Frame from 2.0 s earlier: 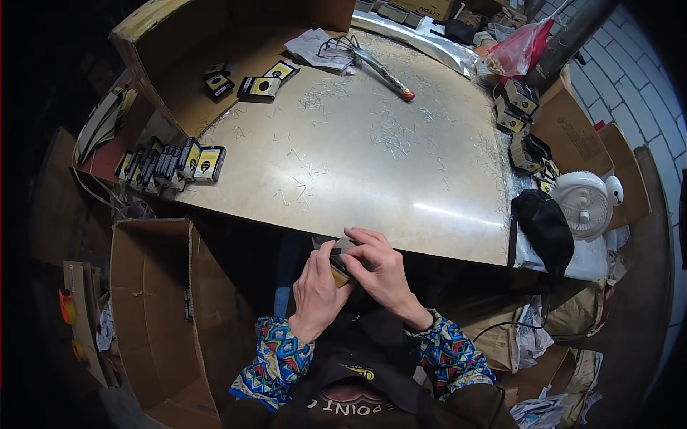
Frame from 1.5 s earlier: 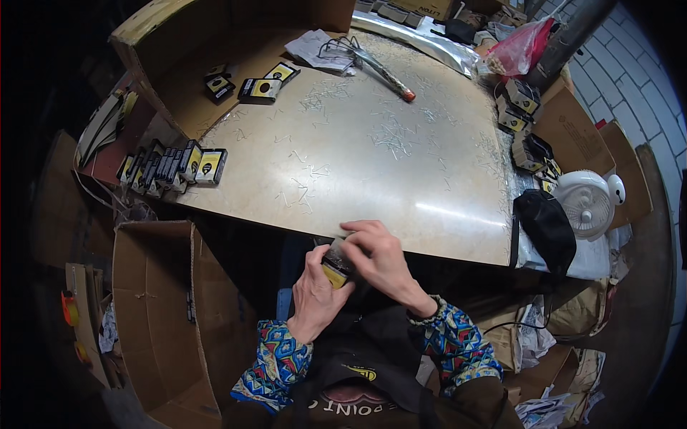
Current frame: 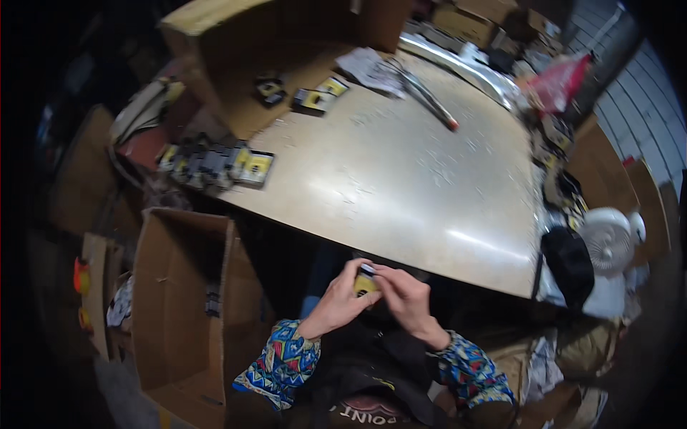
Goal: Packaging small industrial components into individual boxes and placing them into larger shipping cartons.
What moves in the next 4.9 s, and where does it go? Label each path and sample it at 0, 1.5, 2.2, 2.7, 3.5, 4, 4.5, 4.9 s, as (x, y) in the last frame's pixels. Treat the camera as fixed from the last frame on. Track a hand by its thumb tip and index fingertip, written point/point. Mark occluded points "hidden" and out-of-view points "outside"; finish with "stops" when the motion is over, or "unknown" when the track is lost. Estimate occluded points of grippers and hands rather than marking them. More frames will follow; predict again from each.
small black and yellow box: (365, 281) (249, 180) stops
small black and yellow box: (313, 101) (318, 140) (325, 314) (358, 336) (348, 334) (356, 300) (362, 297) (362, 297)
bunch of small silver nails: (439, 166) (418, 173) (403, 190) (394, 259) (357, 327) (365, 292) hidden hidden
left hand: (374, 287)/(363, 264) (327, 155)/(317, 131) (323, 297)/(329, 292) (358, 322)/(361, 312) (355, 341)/(344, 307) (371, 313)/(349, 276) (379, 306)/(360, 277) (378, 311)/(359, 280)
right hand: (380, 278)/(378, 269) (385, 187)/(379, 167) (370, 202)/(372, 176) (370, 283)/(368, 257) (367, 324)/(366, 316) (379, 300)/(382, 286) (374, 304)/(379, 283) (376, 304)/(382, 280)

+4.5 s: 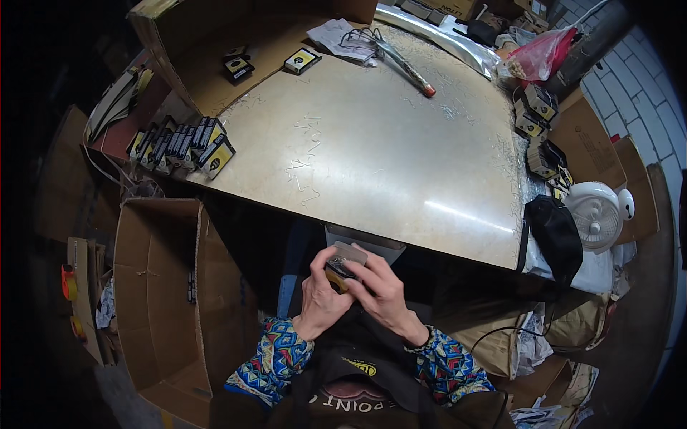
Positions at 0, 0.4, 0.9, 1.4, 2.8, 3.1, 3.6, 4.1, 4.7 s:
small black and yellow box: (340, 272) (341, 272) (345, 270) (342, 265) (348, 256) (345, 259) (368, 194) (232, 144) (232, 144)
left hand: (357, 281)/(334, 251) (356, 285)/(335, 254) (354, 277)/(334, 246) (349, 272)/(332, 240) (353, 265)/(339, 237) (355, 264)/(339, 240) (356, 194)/(352, 168) (224, 80)/(228, 69) (308, 63)/(296, 56)
right hand: (351, 279)/(354, 256) (353, 278)/(357, 253) (349, 279)/(351, 261) (351, 270)/(353, 252) (357, 252)/(357, 241) (353, 263)/(353, 251) (390, 202)/(390, 184) (478, 146)/(486, 140) (396, 61)/(399, 51)

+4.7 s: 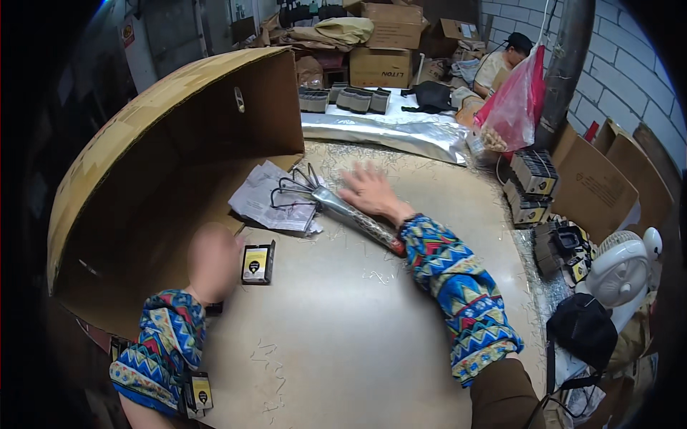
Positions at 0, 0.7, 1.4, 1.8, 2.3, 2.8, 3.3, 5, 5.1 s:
small black and yellow box: (257, 264) (271, 295) outside outside outside outside outside hidden hidden
small black and yellow box: (212, 278) (212, 278) (212, 278) (212, 278) (212, 278) (212, 278) (212, 278) (273, 300) (276, 330)
bunch of small silver nails: (365, 177) (423, 296) (403, 389) outside outside outside hidden hidden hidden
bunch of small silver nails: hidden hidden (408, 306) (408, 306) (408, 306) (408, 306) (408, 306) (384, 366) (389, 368)
left hand: (242, 245)/(228, 232) (269, 333)/(255, 281) outside outside outside outside outside (274, 318)/(265, 304) (276, 331)/(269, 321)
right hand: (346, 191)/(347, 171) (408, 301)/(402, 276) (396, 385)/(391, 360) outside outside outside outside (387, 369)/(389, 335) (392, 371)/(391, 337)

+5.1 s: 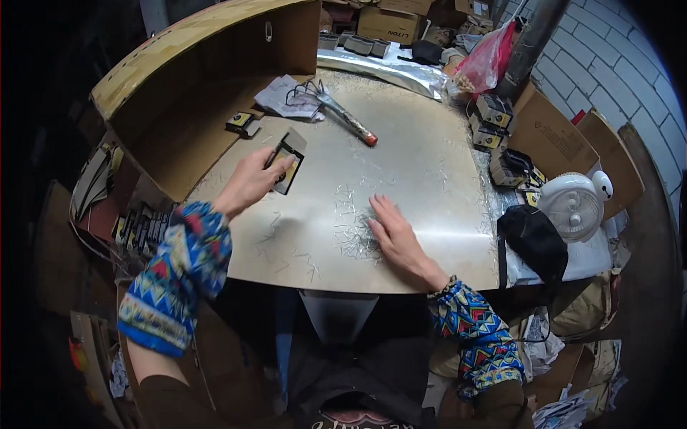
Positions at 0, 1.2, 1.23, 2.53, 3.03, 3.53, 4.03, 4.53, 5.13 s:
small black and yellow box: (286, 165) (337, 356) (336, 356) (326, 348) (327, 342) (271, 272) (221, 248) stops
small black and yellow box: (242, 122) (242, 122) (242, 122) (242, 122) (242, 122) (242, 122) (231, 129) (242, 132) (247, 195)
bunch of small silver nails: (363, 227) (340, 345) (341, 346) hidden hidden hidden hidden hidden hidden
bunch of small silver nails: hidden hidden hidden hidden hidden hidden (355, 193) (380, 193) (355, 202)
left hand: (286, 165)/(279, 166) (342, 360)/(334, 344) (347, 362)/(332, 342) (344, 352)/(322, 331) (338, 345)/(319, 325) (282, 281)/(258, 247) (218, 150)/(227, 127) (234, 150)/(234, 126) (249, 210)/(243, 186)
right hand: (366, 224)/(368, 200) (357, 329)/(343, 319) (351, 333)/(340, 322) (336, 351)/(332, 337) (337, 341)/(333, 331) (300, 281)/(293, 260) (353, 200)/(351, 182) (443, 161)/(453, 154) (334, 218)/(332, 199)

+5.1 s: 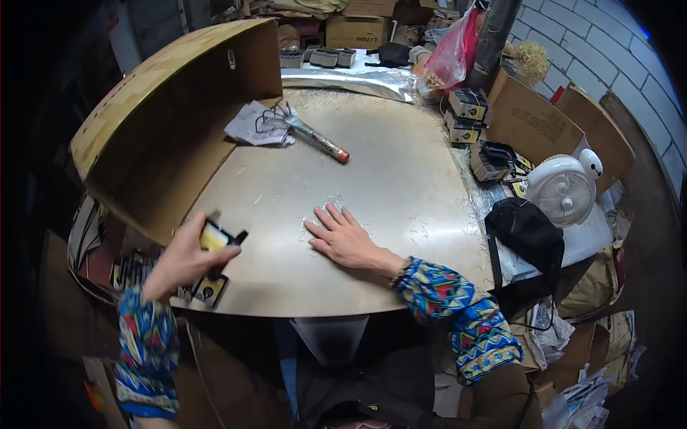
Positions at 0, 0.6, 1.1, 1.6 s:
small black and yellow box: (218, 238) (321, 375) (340, 384) (335, 379)
bunch of small silver nails: (333, 220) (334, 247) (322, 322) hidden
left hand: (223, 250)/(215, 227) (317, 365)/(316, 358) (337, 371)/(335, 365) (351, 379)/(328, 361)
right hand: (312, 242)/(307, 222) (336, 235)/(344, 210) (315, 333)/(307, 310) (343, 375)/(332, 368)

